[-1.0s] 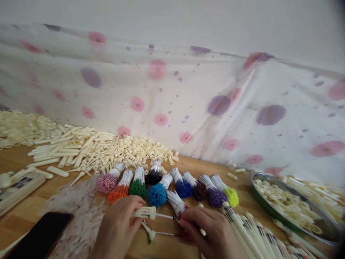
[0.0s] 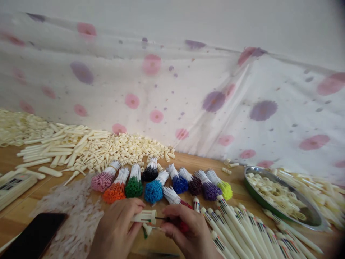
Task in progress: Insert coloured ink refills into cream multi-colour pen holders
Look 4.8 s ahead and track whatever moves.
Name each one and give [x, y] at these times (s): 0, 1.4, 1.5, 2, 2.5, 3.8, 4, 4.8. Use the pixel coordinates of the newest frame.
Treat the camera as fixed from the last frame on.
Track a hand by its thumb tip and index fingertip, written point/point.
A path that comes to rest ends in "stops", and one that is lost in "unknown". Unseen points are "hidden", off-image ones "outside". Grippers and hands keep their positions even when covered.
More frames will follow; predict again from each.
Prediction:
cream multi-colour pen holder: [142, 217] [143, 218] [143, 218] [142, 219] [146, 224] [131, 195] [131, 195] [146, 212]
left hand: [134, 214]/[143, 214] [133, 215]/[142, 217] [133, 215]/[142, 216] [133, 214]/[142, 217] [137, 217]/[146, 221] [133, 199]/[134, 194] [134, 197]/[133, 192] [155, 211]/[154, 210]
right hand: [158, 227]/[160, 218] [159, 221]/[149, 222] [158, 224]/[149, 224] [160, 221]/[149, 227] [156, 224]/[145, 239] [166, 197]/[165, 206] [158, 191]/[161, 191] [174, 191]/[174, 196]

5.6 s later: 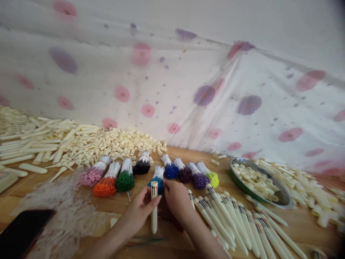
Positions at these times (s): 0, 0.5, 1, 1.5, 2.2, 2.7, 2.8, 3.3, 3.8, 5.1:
cream multi-colour pen holder: [154, 206] [154, 203] [146, 198] [138, 191] [145, 200] [147, 203] [147, 203] [146, 203] [146, 203] [134, 189]
light blue ink refill: hidden hidden hidden [170, 188] [166, 198] [164, 204] [163, 205] hidden hidden hidden
left hand: [163, 195]/[158, 196] [161, 191]/[156, 193] [155, 187]/[150, 189] [142, 193]/[141, 193] [144, 203]/[150, 199] [145, 205]/[153, 203] [145, 206]/[153, 204] [144, 205]/[152, 201] [143, 205]/[151, 202] [138, 192]/[134, 192]
right hand: [168, 185]/[161, 188] [165, 205]/[158, 204] [165, 205]/[157, 199] [194, 185]/[190, 186] [177, 195]/[174, 198] [167, 198]/[165, 201] [166, 198]/[165, 202] [165, 207]/[157, 206] [164, 206]/[155, 206] [176, 188]/[172, 186]

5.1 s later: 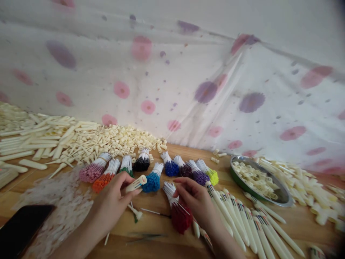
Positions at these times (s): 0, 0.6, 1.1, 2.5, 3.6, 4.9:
cream multi-colour pen holder: [133, 186] [142, 191] [138, 190] [149, 204] [147, 205] [149, 207]
red ink refill: hidden hidden hidden [165, 195] [172, 200] [171, 203]
bundle of red refills: [178, 209] [174, 205] [159, 194] [162, 190] stops
left hand: [137, 189]/[134, 189] [146, 192]/[146, 184] [146, 192]/[145, 184] [158, 207]/[154, 204] [148, 208]/[149, 204] [149, 209]/[152, 206]
right hand: [175, 185]/[171, 184] [176, 207]/[175, 184] [159, 188]/[162, 178] [180, 200]/[177, 206] [185, 196]/[180, 202] [183, 199]/[181, 210]

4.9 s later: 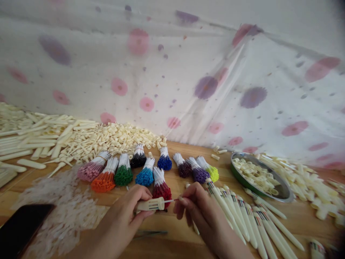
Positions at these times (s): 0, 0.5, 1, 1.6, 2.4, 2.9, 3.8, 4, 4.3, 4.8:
cream multi-colour pen holder: [148, 205] [149, 206] [151, 212] [149, 210] [150, 210] [150, 212] [144, 200] [139, 194] stops
left hand: [148, 207]/[151, 204] [148, 209]/[151, 205] [151, 216]/[155, 211] [153, 215]/[155, 209] [152, 215]/[157, 210] [152, 214]/[156, 211] [148, 203]/[146, 200] [146, 196]/[141, 194] stops
right hand: [182, 197]/[180, 208] [181, 198]/[180, 205] [173, 207]/[172, 208] [172, 206]/[168, 208] [167, 213]/[158, 213] [168, 213]/[158, 217] [168, 203]/[162, 199] [174, 186]/[171, 184] [174, 169]/[177, 171] [162, 149]/[165, 146]

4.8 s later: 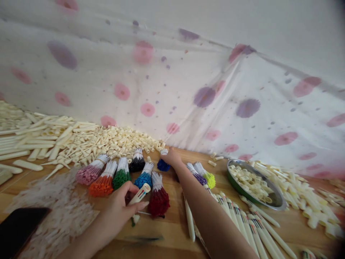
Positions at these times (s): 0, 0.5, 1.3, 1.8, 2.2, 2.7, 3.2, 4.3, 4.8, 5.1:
cream multi-colour pen holder: [137, 196] [139, 200] [131, 201] [143, 217] [142, 204] [144, 205] [147, 213] [149, 214] [148, 213] [149, 219]
dark blue ink refill: hidden hidden hidden hidden [178, 189] [178, 218] [173, 224] [166, 221] [168, 216] hidden
bundle of dark blue refills: [164, 161] [171, 188] [173, 185] stops
left hand: [147, 200]/[139, 199] [148, 204]/[142, 201] [145, 194]/[138, 195] [156, 213]/[149, 212] [150, 207]/[145, 205] [137, 202]/[145, 203] [137, 210]/[149, 212] [143, 212]/[152, 212] [147, 214]/[151, 214] [150, 223]/[154, 218]
right hand: [162, 155]/[164, 152] [170, 183]/[172, 172] [176, 185]/[176, 190] [179, 189]/[179, 198] [185, 203]/[188, 211] [196, 228]/[205, 240] [188, 228]/[195, 241] [172, 226]/[168, 235] [172, 220]/[167, 215] [173, 222]/[166, 220]

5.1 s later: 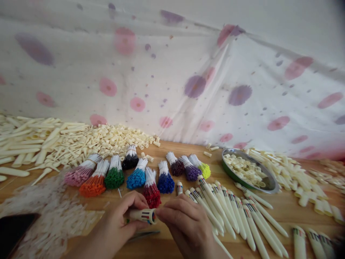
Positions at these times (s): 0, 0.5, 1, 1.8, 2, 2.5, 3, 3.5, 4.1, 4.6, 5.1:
cream multi-colour pen holder: [140, 214] [141, 215] [142, 213] [137, 208] [139, 209] [136, 204] [137, 205] [138, 207] [138, 206] [135, 198] [136, 199]
dark brown ink refill: hidden hidden hidden hidden hidden hidden hidden hidden hidden [166, 186] [167, 193]
bundle of dark brown refills: [176, 164] [176, 164] [176, 164] [176, 164] [176, 164] [176, 164] [176, 164] [174, 165] [170, 165] [167, 161] [167, 161]
left hand: [142, 219]/[145, 213] [142, 221]/[145, 214] [136, 211]/[144, 210] [128, 209]/[139, 206] [130, 211]/[141, 204] [141, 204]/[138, 204] [140, 206]/[139, 209] [141, 207]/[140, 209] [140, 207]/[139, 209] [135, 201]/[138, 200] [136, 202]/[140, 200]
right hand: [162, 216]/[154, 215] [161, 213]/[154, 217] [157, 216]/[152, 218] [156, 221]/[151, 215] [152, 218]/[151, 210] [184, 158]/[185, 158] [179, 164]/[180, 162] [177, 167]/[179, 163] [171, 167]/[171, 166] [178, 192]/[179, 199] [182, 190]/[179, 195]

